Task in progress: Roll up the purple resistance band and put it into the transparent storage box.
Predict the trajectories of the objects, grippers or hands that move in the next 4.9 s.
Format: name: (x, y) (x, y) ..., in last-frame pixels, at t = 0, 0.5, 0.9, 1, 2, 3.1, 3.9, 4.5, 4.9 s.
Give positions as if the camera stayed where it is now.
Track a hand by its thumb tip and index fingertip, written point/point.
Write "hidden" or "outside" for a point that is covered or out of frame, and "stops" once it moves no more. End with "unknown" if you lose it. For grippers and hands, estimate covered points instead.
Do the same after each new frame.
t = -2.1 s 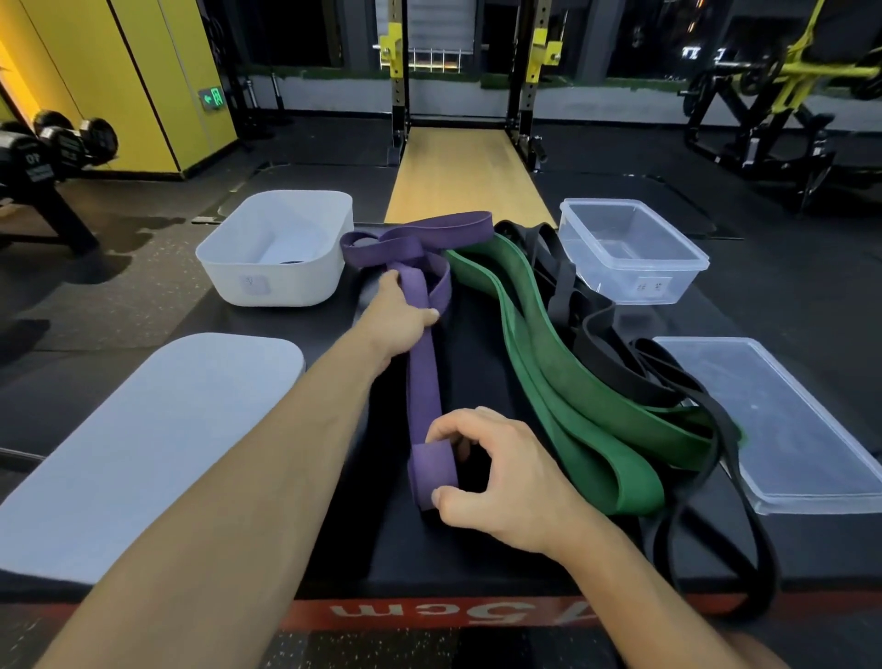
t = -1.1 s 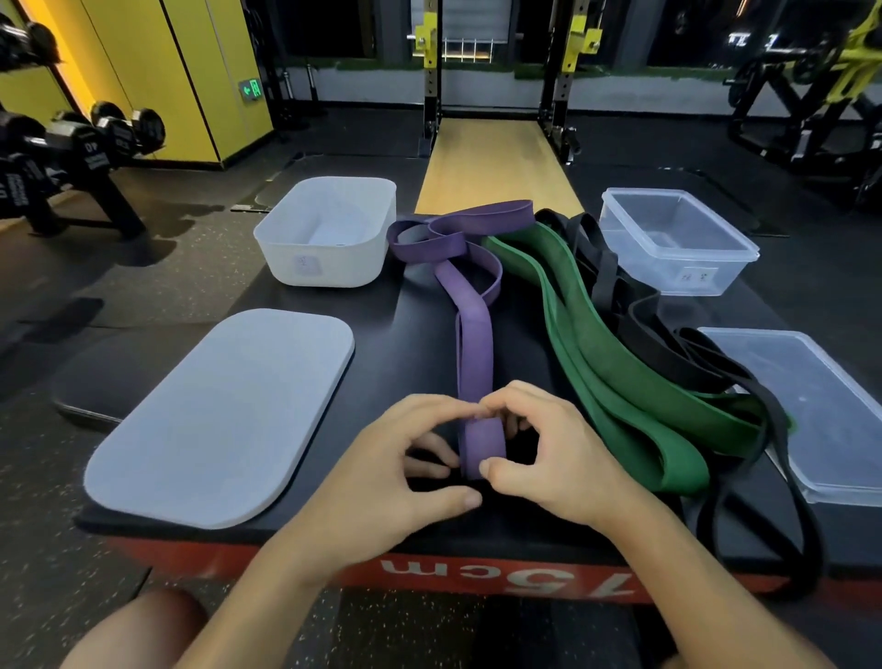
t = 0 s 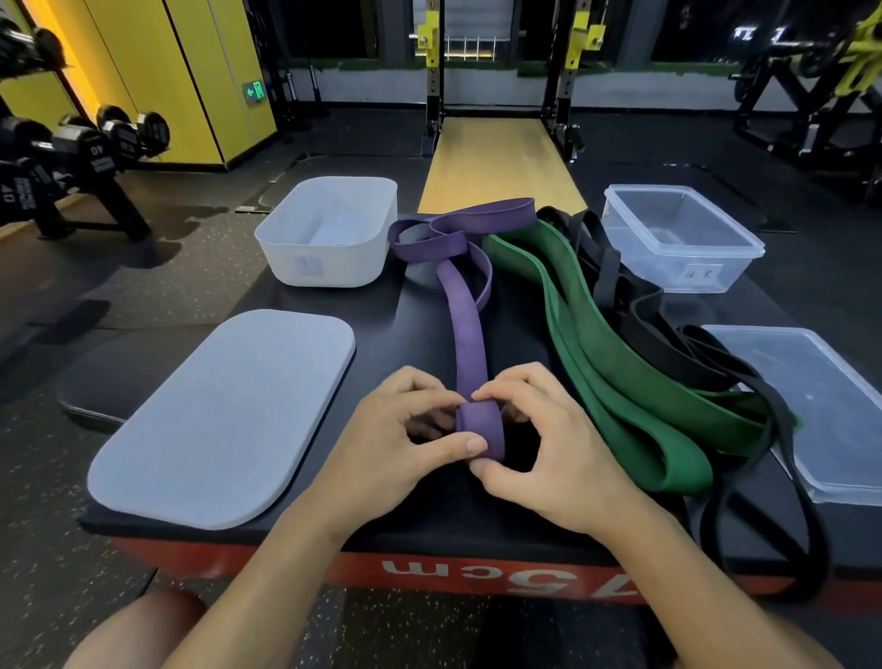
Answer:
purple resistance band: (469, 338) (460, 340) (459, 337) (455, 338) (476, 350) (481, 349) (485, 350) (505, 343) (496, 346)
left hand: (476, 440)/(475, 411) (477, 433)/(478, 400) (472, 413)/(470, 417) (479, 414)/(464, 423) (452, 442)/(452, 433) (455, 437)/(463, 419) (449, 445)/(460, 424) (463, 484)/(469, 423) (444, 486)/(447, 391)
right hand: (473, 468)/(472, 398) (482, 458)/(475, 406) (460, 472)/(467, 386) (454, 476)/(470, 401) (502, 464)/(485, 427) (475, 482)/(479, 433) (514, 431)/(495, 428) (504, 428)/(488, 405) (500, 446)/(474, 415)

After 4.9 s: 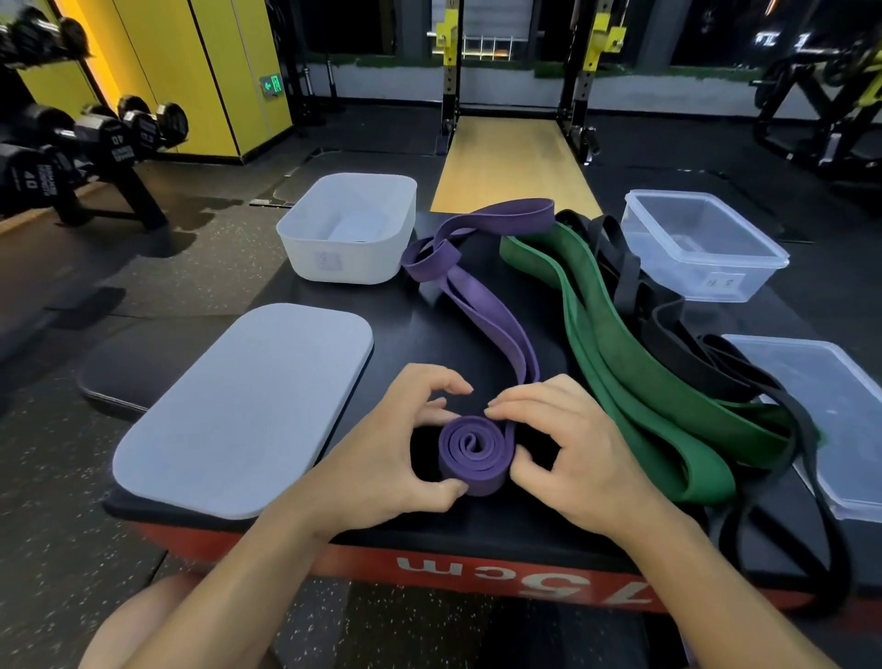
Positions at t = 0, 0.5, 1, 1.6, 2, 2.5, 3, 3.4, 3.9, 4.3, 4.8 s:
purple resistance band: (517, 348) (516, 351) (511, 349) (496, 344) (489, 341) (489, 340) (485, 340) stops
left hand: (461, 485)/(467, 391) (460, 487)/(467, 432) (464, 489)/(472, 428) (461, 472)/(468, 403) (487, 485)/(467, 397) (464, 474)/(488, 403) (457, 472)/(486, 415) (501, 499)/(488, 401) (473, 474)/(479, 387) (464, 471)/(481, 380) (461, 472)/(482, 382)
right hand: (518, 448)/(492, 416) (518, 447)/(484, 410) (510, 449)/(480, 416) (507, 463)/(498, 422) (503, 469)/(493, 404) (479, 478)/(495, 406) (500, 472)/(484, 408) (478, 472)/(498, 424) (508, 464)/(496, 418) (505, 464)/(495, 372) (494, 470)/(485, 399)

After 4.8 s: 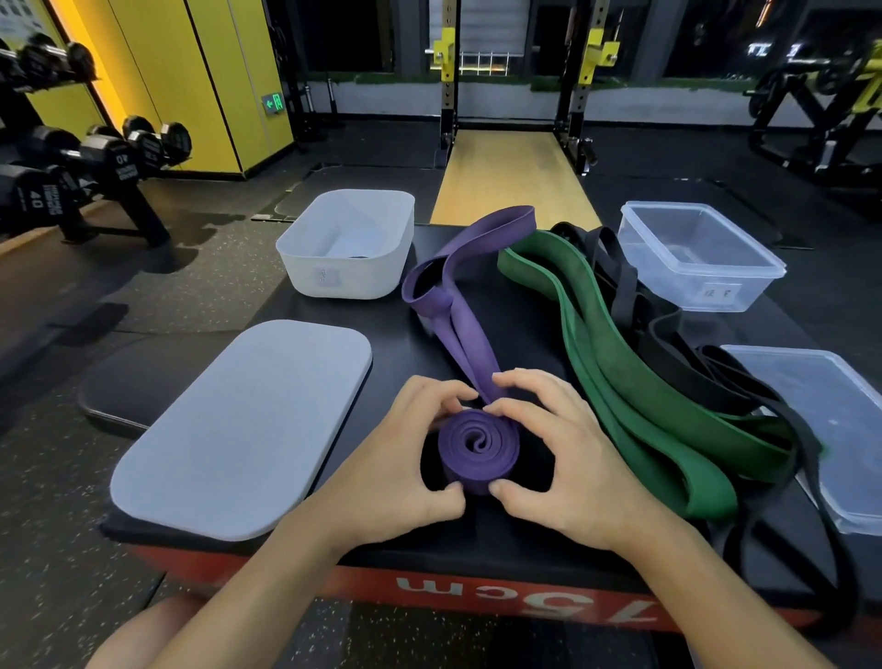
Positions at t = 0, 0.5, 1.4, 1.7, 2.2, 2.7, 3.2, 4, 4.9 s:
left hand: (461, 489)/(480, 397) (492, 522)/(499, 436) (447, 489)/(481, 439) (450, 490)/(482, 440) (445, 479)/(483, 443) (420, 453)/(479, 445) (471, 442)/(472, 425) (471, 444)/(465, 394) (467, 438)/(466, 390)
right hand: (494, 486)/(485, 414) (470, 500)/(504, 425) (520, 442)/(489, 392) (522, 443)/(480, 383) (511, 445)/(492, 407) (493, 480)/(492, 402) (495, 441)/(489, 425) (487, 427)/(473, 398) (478, 349)/(486, 311)

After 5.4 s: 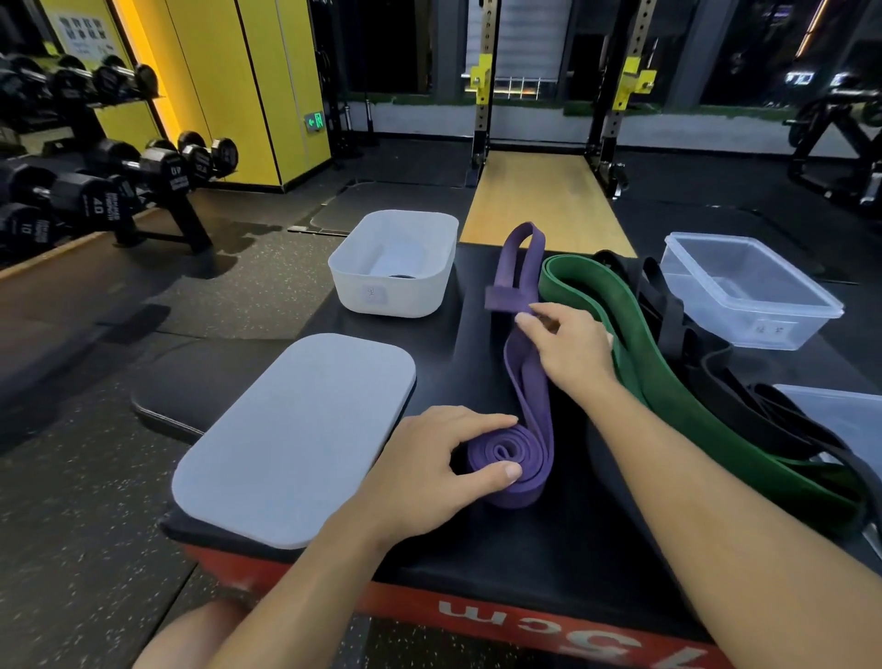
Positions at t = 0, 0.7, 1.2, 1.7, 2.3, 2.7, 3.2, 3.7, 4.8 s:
purple resistance band: (524, 370) (519, 369) (507, 371) (530, 411) (526, 380) (533, 385) (535, 386) (557, 412) (564, 410)
right hand: (522, 314)/(524, 315) (527, 318)/(536, 317) (519, 333)/(508, 316) (470, 348)/(495, 338) (523, 342)/(521, 321) (524, 352)/(530, 345) (523, 357)/(531, 346) (549, 349)/(528, 332) (556, 351)/(539, 330)

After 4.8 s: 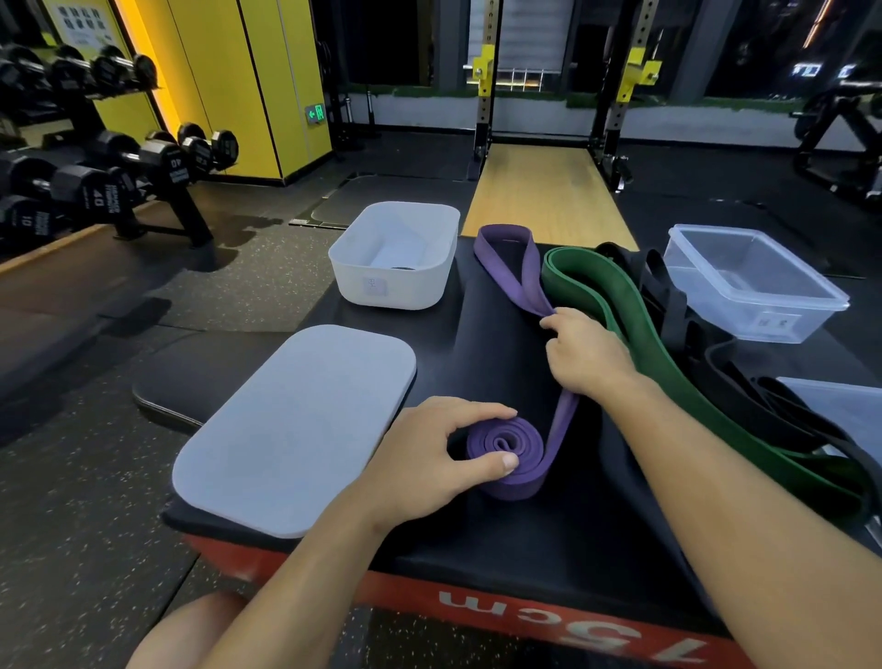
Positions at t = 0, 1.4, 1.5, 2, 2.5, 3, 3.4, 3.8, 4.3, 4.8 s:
purple resistance band: (565, 403) (547, 359) (553, 360) (562, 374) (567, 381) (573, 384) (566, 388) (531, 435) (519, 438) (514, 437)
left hand: (509, 458)/(511, 410) (508, 456)/(511, 409) (508, 457)/(512, 409) (511, 456)/(516, 410) (511, 461)/(513, 409) (517, 516)/(523, 419) (483, 496)/(515, 423) (520, 478)/(506, 413) (529, 497)/(506, 430) (534, 489)/(519, 422)
right hand: (557, 343)/(540, 323) (542, 369)/(562, 339) (538, 375)/(570, 337) (524, 502)/(525, 451) (540, 475)/(524, 408) (532, 499)/(527, 426) (509, 522)/(552, 447) (501, 522)/(509, 404) (489, 522)/(506, 416) (500, 503)/(499, 412)

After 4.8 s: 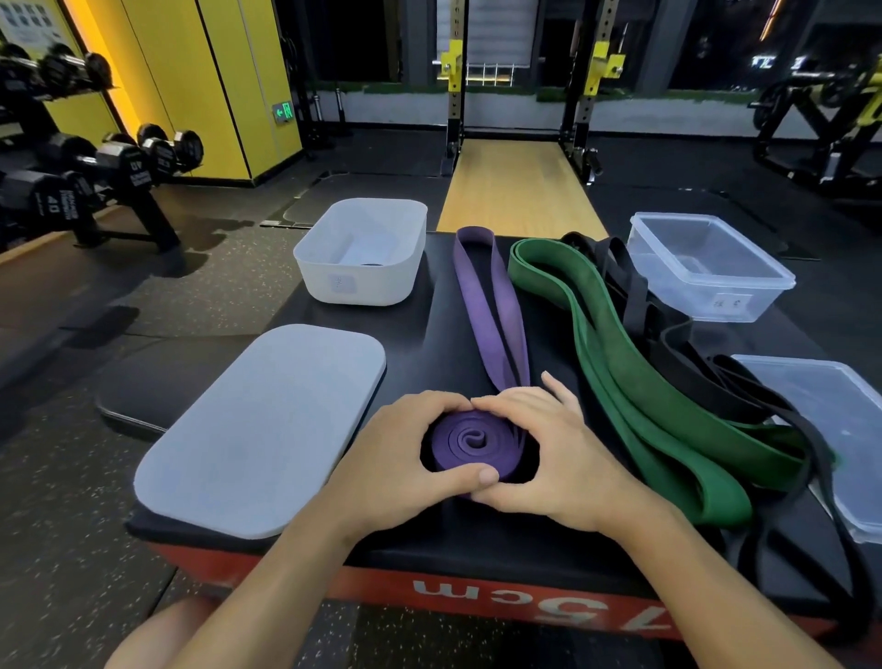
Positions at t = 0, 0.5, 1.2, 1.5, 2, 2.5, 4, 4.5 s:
purple resistance band: (480, 425) (475, 424) (479, 425) (482, 425) (480, 426) (484, 432) (491, 438) (493, 439)
left hand: (499, 474)/(484, 409) (494, 468)/(465, 417) (482, 457)/(469, 411) (488, 455)/(471, 399) (491, 466)/(468, 400) (482, 465)/(467, 410) (497, 471)/(481, 417) (501, 485)/(473, 421)
right hand: (468, 490)/(467, 402) (447, 496)/(479, 419) (488, 482)/(469, 391) (475, 483)/(483, 412) (458, 496)/(502, 420) (497, 488)/(477, 385) (486, 506)/(475, 397) (462, 513)/(487, 414)

